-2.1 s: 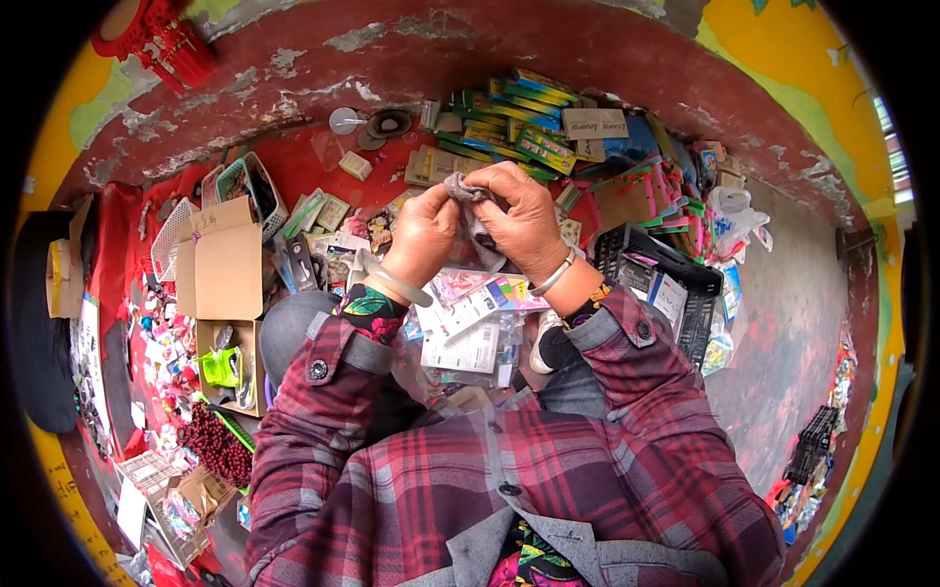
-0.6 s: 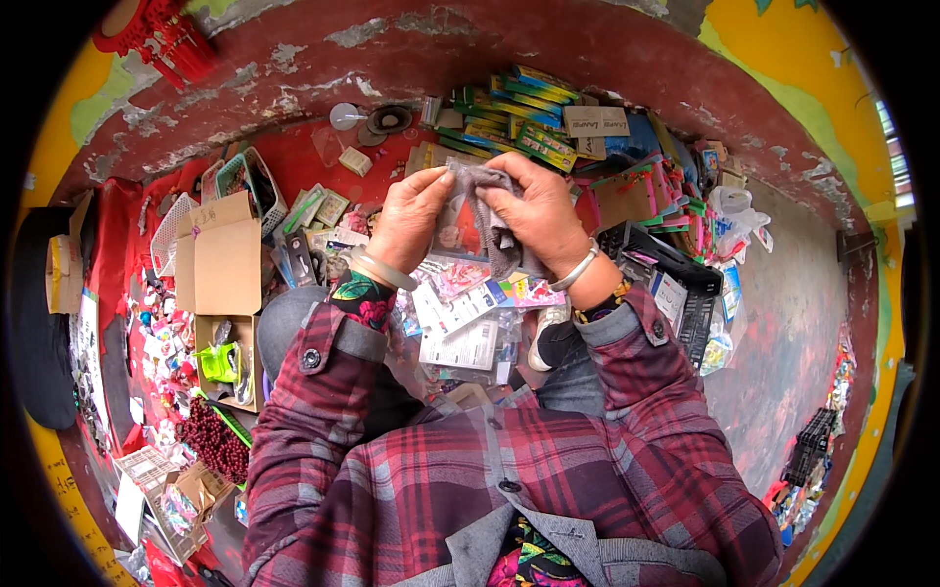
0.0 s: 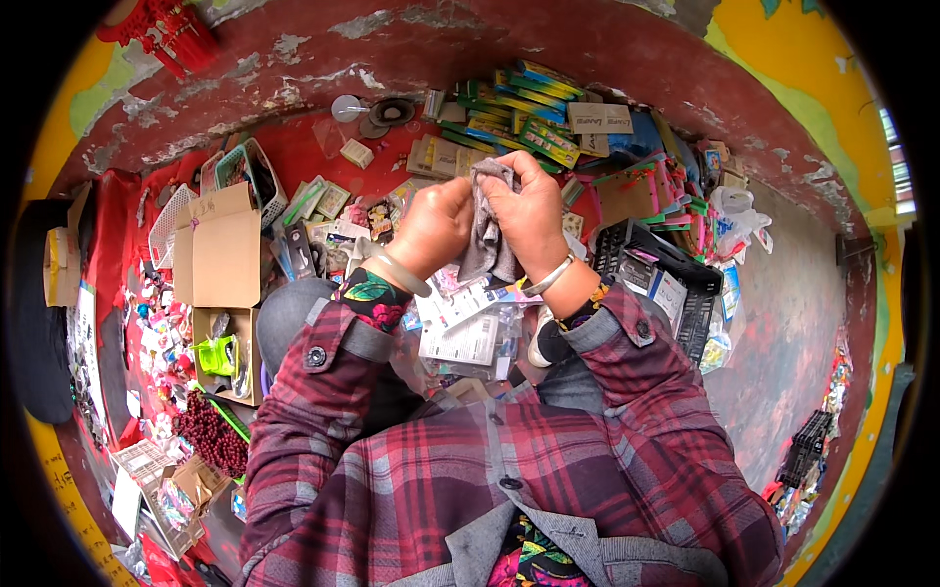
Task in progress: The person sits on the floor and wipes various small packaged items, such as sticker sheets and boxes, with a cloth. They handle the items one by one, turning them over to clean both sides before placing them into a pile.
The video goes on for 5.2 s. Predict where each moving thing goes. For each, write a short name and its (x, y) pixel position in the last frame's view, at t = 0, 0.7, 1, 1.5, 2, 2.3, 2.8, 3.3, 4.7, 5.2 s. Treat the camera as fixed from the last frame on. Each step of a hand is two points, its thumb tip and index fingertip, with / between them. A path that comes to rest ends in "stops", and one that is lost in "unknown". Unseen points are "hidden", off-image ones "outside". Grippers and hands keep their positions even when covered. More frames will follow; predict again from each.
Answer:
grey wiping cloth: (486, 227) (549, 175) (560, 184) (455, 170) (532, 161) (584, 188) (537, 255) (537, 232) stops
blue packet with red cartoon plane: (479, 211) (490, 206) (487, 203) (519, 200) (472, 177) (473, 188) (474, 271) (465, 228) (463, 254) (464, 256)
left hand: (471, 196)/(478, 189) (441, 169)/(449, 164) (442, 163)/(455, 161) (453, 175)/(474, 166) (419, 153)/(444, 147) (415, 152)/(437, 143) (455, 194)/(464, 210) (434, 163)/(456, 156) (466, 202)/(473, 175) (469, 196)/(476, 185)
right hand: (483, 180)/(489, 171) (554, 128)/(557, 122) (561, 125)/(552, 126) (465, 182)/(460, 154) (540, 133)/(544, 117) (575, 124)/(573, 149) (495, 227)/(488, 221) (506, 180)/(506, 187) (520, 182)/(520, 184) (518, 181)/(517, 188)

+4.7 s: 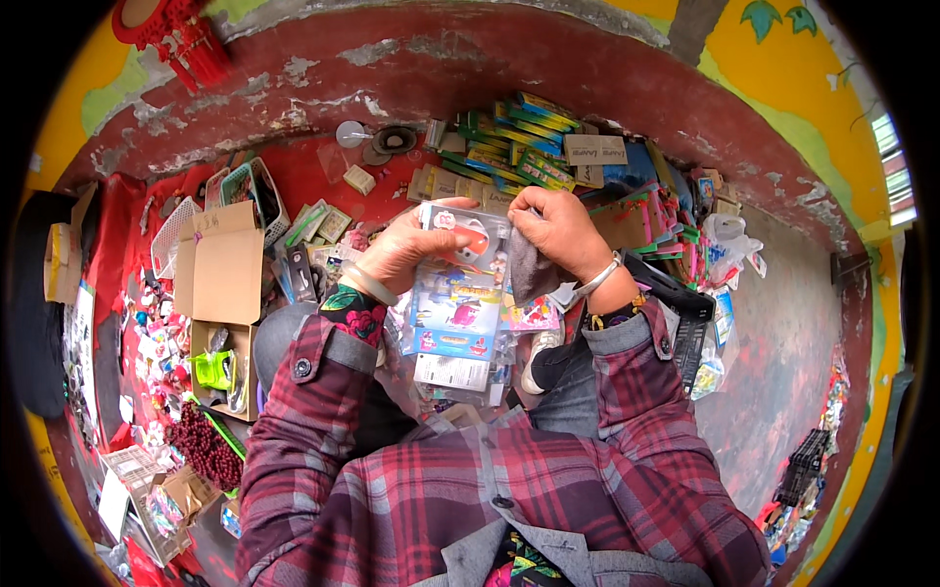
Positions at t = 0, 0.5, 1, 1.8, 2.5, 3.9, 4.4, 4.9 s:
grey wiping cloth: (530, 264) (531, 267) (537, 252) (489, 199) (466, 205) (478, 201) (516, 190) (472, 232)
blue packet with red cartoon plane: (460, 283) (461, 285) (458, 279) (458, 276) (452, 275) (486, 288) (477, 274) (470, 292)
left hand: (464, 234)/(471, 208) (467, 228)/(473, 217) (453, 215)/(459, 211) (448, 209)/(460, 205) (443, 205)/(455, 199) (470, 263)/(489, 214) (451, 209)/(470, 195) (471, 233)/(486, 218)
right hand: (515, 215)/(516, 217) (514, 214)/(513, 221) (523, 198)/(521, 201) (496, 217)/(484, 205) (484, 227)/(468, 209) (480, 214)/(480, 201) (518, 193)/(517, 180) (475, 224)/(470, 210)

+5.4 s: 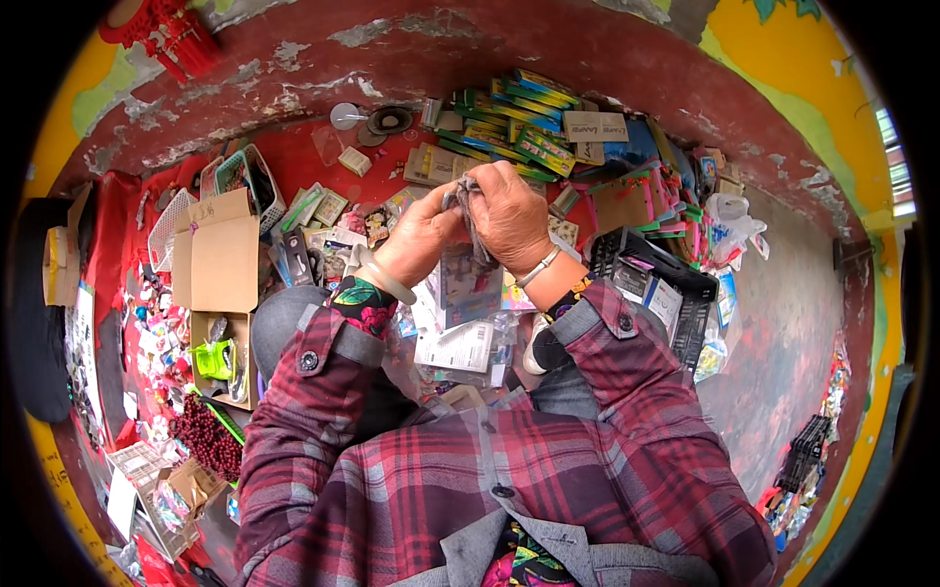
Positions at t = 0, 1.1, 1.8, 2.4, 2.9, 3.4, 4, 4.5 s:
grey wiping cloth: (470, 213) (533, 223) (542, 216) (540, 221) (539, 230) (554, 206) (574, 228) (561, 223)
blue packet with red cartoon plane: (470, 267) (466, 244) (473, 227) (472, 237) (463, 239) (476, 146) (463, 182) (469, 177)
left hand: (465, 207)/(478, 187) (428, 185)/(436, 158) (420, 172)/(444, 166) (426, 165)/(446, 172) (408, 158)/(439, 166) (407, 157)/(424, 151) (405, 170)/(410, 160) (429, 189)/(429, 164)
right hand: (474, 193)/(476, 179) (506, 162)/(499, 174) (519, 168)/(516, 173) (515, 166)/(512, 169) (521, 171)/(517, 174) (563, 143)/(561, 144) (544, 187)/(536, 179) (538, 185)/(527, 173)

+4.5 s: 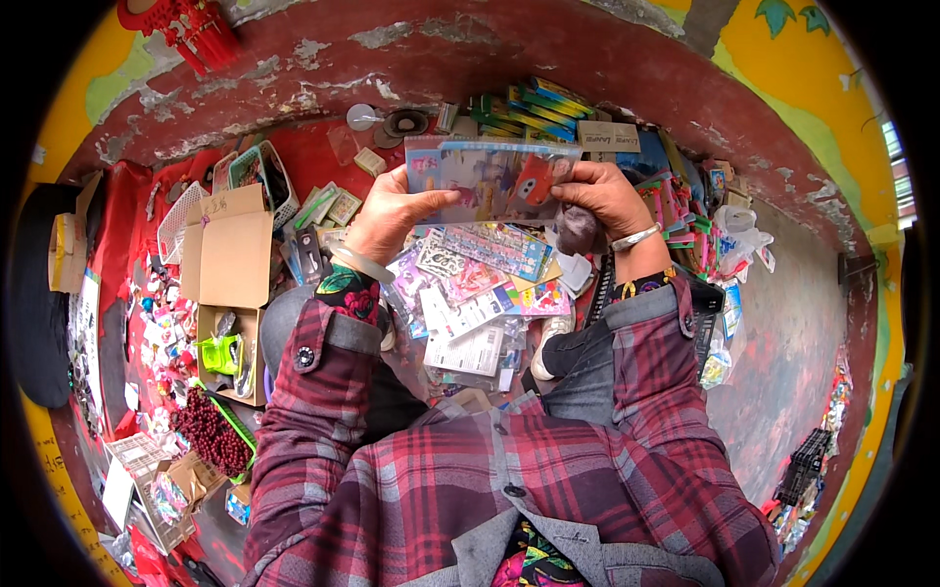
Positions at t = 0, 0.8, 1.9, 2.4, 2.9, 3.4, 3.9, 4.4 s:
grey wiping cloth: (577, 229) (581, 240) (626, 444) (632, 399) (700, 323) (570, 223) (605, 216) (618, 233)
blue packet with red cartoon plane: (491, 181) (486, 186) (642, 398) (623, 362) (623, 362) hidden hidden hidden
left hand: (452, 191)/(452, 167) (445, 193)/(454, 167) (420, 222)/(429, 211) (426, 260)/(434, 255) (452, 266)/(443, 270) (409, 271)/(413, 277) (436, 258)/(441, 266) (447, 245)/(452, 249)
right hand: (557, 191)/(546, 180) (566, 179)/(548, 173) (642, 416)/(643, 406) (649, 378)/(653, 371) (724, 285)/(707, 273) (616, 168)/(602, 163) (642, 196)/(634, 171) (662, 199)/(635, 183)

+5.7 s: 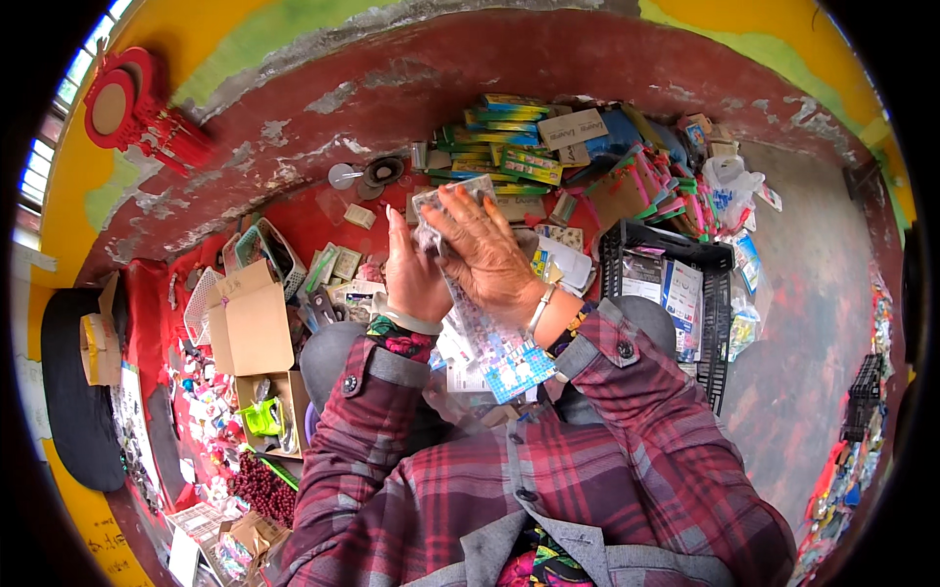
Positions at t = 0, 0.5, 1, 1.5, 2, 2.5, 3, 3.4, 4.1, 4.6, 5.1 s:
grey wiping cloth: (430, 235) (433, 221) (439, 217) (509, 197) (482, 233) (460, 236) (480, 216) (455, 225) (460, 239) (460, 227) (455, 234)
long pink and blue sticker sheet: (485, 301) (468, 289) (483, 298) (471, 272) (481, 292) (476, 288) (476, 291) (477, 295) (477, 296) (476, 304) (461, 304)
left hand: (392, 211)/(445, 189) (433, 243)/(446, 201) (460, 265)/(466, 222) (453, 253)/(466, 195) (476, 256)/(483, 216) (471, 251)/(469, 203) (472, 247)/(475, 206) (471, 247)/(470, 205) (465, 245)/(469, 200) (477, 256)/(478, 220) (469, 253)/(468, 204)
right hand: (440, 255)/(427, 210) (442, 247)/(435, 201) (446, 234)/(436, 201) (522, 174)/(520, 163) (485, 211)/(473, 194) (477, 238)/(461, 231) (484, 207)/(477, 187) (471, 230)/(455, 217) (476, 236)/(462, 231) (472, 227)/(464, 215) (467, 247)/(460, 239)

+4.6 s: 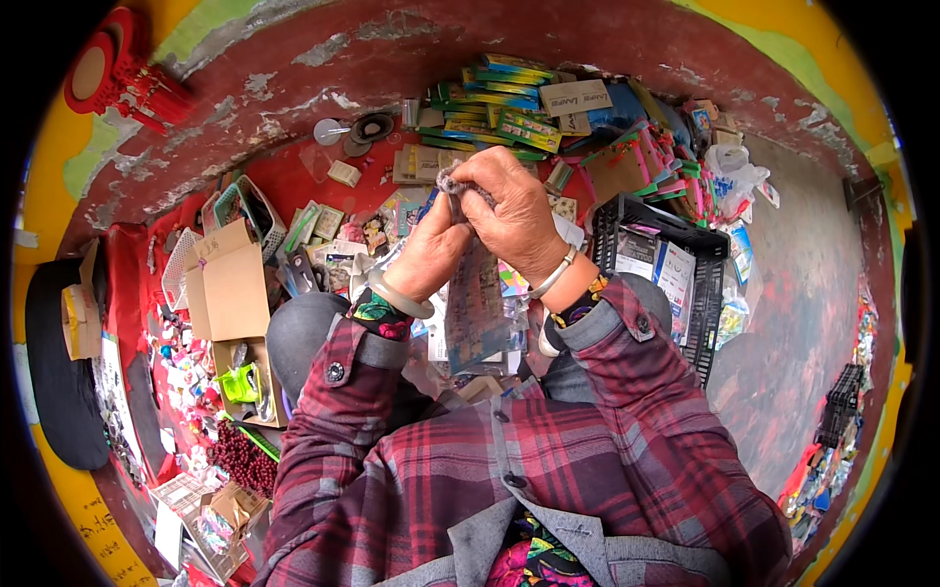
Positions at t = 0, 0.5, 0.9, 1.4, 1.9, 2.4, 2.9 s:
grey wiping cloth: (457, 189) (450, 197) (508, 192) (440, 191) (437, 194) (529, 198) (535, 281)
long pink and blue sticker sheet: (476, 282) (462, 281) (477, 270) (462, 288) (452, 284) (441, 256) (413, 230)
left hand: (472, 222)/(476, 182) (464, 218)/(465, 165) (447, 215)/(466, 157) (466, 223)/(477, 191) (459, 217)/(464, 176) (400, 203)/(414, 151) (353, 186)/(358, 141)
right hand: (470, 190)/(463, 177) (463, 212)/(455, 203) (505, 162)/(496, 144) (456, 209)/(441, 187) (453, 211)/(433, 196) (538, 155)/(515, 122) (472, 271)/(455, 265)

